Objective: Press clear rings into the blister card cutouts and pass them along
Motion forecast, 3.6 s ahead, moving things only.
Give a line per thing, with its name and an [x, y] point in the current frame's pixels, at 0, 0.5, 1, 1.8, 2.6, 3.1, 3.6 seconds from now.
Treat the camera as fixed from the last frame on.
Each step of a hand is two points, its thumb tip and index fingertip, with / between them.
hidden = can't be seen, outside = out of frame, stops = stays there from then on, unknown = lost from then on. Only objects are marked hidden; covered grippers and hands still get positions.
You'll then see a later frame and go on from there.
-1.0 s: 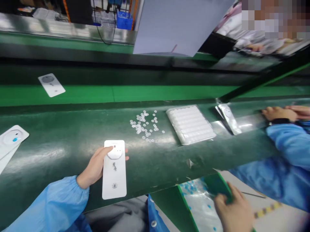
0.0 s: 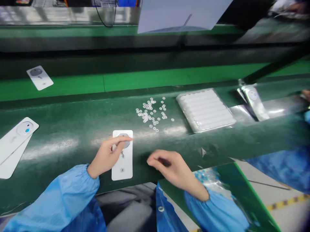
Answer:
white phone-shaped card: [122, 155] [121, 159] [121, 158] [119, 160] [117, 158] [94, 130] [8, 64]
white phone-shaped card: [15, 138] [15, 138] [15, 138] [15, 138] [15, 138] [15, 138] [14, 146]
left hand: [128, 143]/[131, 135] [131, 152]/[135, 153] [132, 155]/[135, 153] [135, 158]/[131, 132] [129, 140]/[125, 129] [111, 107]/[100, 99] [30, 143]/[16, 133]
right hand: [147, 159]/[148, 168] [131, 150]/[136, 159] [131, 153]/[135, 159] [130, 150]/[130, 154] [130, 143]/[134, 148] [136, 143]/[135, 147] [133, 147]/[131, 151]

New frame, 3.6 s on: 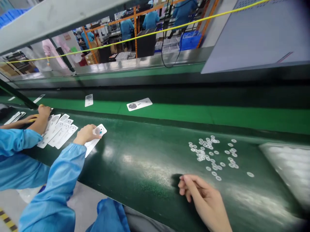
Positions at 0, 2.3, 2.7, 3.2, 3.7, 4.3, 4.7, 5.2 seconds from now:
white phone-shaped card: [93, 137] [164, 176] [166, 182] [166, 180] stops
left hand: [102, 138]/[98, 129] [168, 158]/[174, 160] [167, 160]/[174, 161] [165, 157]/[169, 154] unknown

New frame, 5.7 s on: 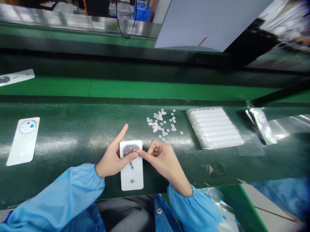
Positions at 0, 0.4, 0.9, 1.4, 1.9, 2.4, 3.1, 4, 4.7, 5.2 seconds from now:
white phone-shaped card: [132, 166] [124, 165] [72, 79] stops
white phone-shaped card: [24, 141] [24, 141] [24, 141] [113, 150] [123, 158] [126, 160] [126, 159] [126, 157] [128, 163] [128, 167]
left hand: [139, 154]/[126, 126] [135, 140]/[126, 124] [57, 99]/[42, 91] [107, 130]/[107, 127] [132, 145]/[132, 133] [130, 144]/[135, 135] [131, 141]/[134, 132] [128, 141]/[130, 130] [139, 153]/[140, 151] [138, 153]/[140, 157]
right hand: [135, 153]/[151, 158] [155, 144]/[150, 149] [148, 151]/[145, 158] [124, 161]/[119, 155] [142, 149]/[135, 143] [134, 146]/[129, 146] unknown

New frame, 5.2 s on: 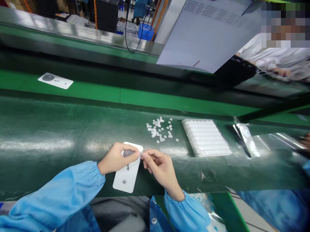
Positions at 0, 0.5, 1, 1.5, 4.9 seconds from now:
white phone-shaped card: [127, 168] [128, 166] [129, 161] [120, 157] [66, 69]
stack of silver cards: [247, 139] [247, 139] [247, 139] [247, 139] [309, 126]
left hand: [139, 154]/[140, 158] [143, 157]/[142, 154] [138, 158]/[142, 144] [138, 158]/[132, 128] [115, 113]/[104, 100]
right hand: [143, 154]/[141, 159] [142, 153]/[141, 159] [139, 153]/[138, 158] [138, 152]/[138, 158] [279, 125]/[287, 121]

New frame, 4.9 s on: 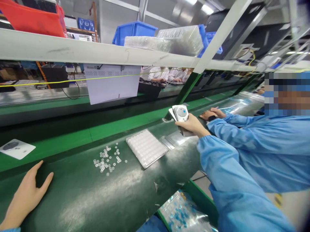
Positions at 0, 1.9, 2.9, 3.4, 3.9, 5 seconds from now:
stack of silver cards: [182, 120] [174, 156] stops
silver patterned card: hidden [195, 175] [84, 215] [87, 214] [88, 213] [90, 208]
left hand: [52, 171]/[42, 161] [53, 175]/[49, 166] [91, 192]/[94, 186] [88, 193]/[95, 182] [88, 189]/[95, 179] [85, 188]/[82, 172]
right hand: [175, 123]/[178, 119] [189, 167]/[189, 166] [95, 195]/[88, 192] [96, 187]/[98, 192] unknown

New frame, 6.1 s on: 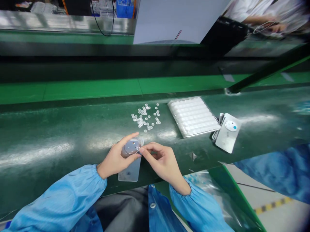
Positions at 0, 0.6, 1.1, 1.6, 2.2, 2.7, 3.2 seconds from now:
silver patterned card: [131, 160] [130, 159] [125, 158] [101, 150] [65, 138] stops
silver patterned card: hidden hidden hidden hidden [248, 134] [138, 158] [132, 164]
left hand: [140, 155]/[138, 133] [137, 150]/[127, 127] [138, 145]/[133, 138] unknown
right hand: [140, 149]/[139, 153] [134, 147]/[142, 149] [134, 148]/[134, 150] [258, 141]/[242, 146] [272, 135]/[258, 140] [148, 158]/[142, 162] [144, 151]/[135, 147]

